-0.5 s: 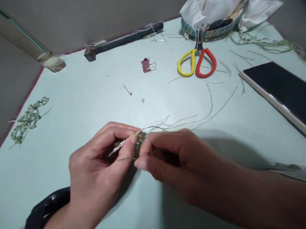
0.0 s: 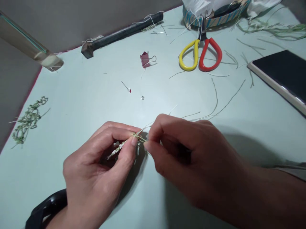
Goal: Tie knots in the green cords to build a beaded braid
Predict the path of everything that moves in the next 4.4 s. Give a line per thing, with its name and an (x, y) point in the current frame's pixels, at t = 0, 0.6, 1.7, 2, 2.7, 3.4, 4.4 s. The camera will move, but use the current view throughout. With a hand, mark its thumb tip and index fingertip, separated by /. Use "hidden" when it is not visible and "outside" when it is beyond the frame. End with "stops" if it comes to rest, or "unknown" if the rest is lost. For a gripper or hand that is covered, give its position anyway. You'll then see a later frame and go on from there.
green and white beaded braid with loose cords: (130, 139) (134, 142) (131, 141) (132, 141) (136, 142) (141, 142) (147, 144)
left hand: (134, 137)/(140, 147) (139, 141)/(144, 150) (134, 143)/(139, 150) (135, 142)/(142, 147) (138, 145)/(146, 148) (149, 150)/(149, 147) (146, 154)/(162, 153)
right hand: (152, 148)/(161, 159) (150, 142)/(149, 147) (148, 153)/(158, 156) (147, 151)/(155, 154) (152, 162)/(159, 162) (151, 153)/(161, 173) (149, 141)/(145, 139)

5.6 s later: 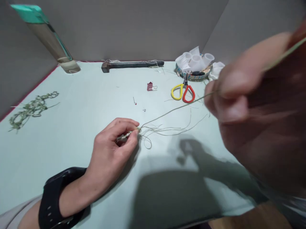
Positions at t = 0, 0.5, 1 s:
left hand: (137, 131)/(138, 137) (147, 136)/(145, 146) (145, 130)/(148, 138)

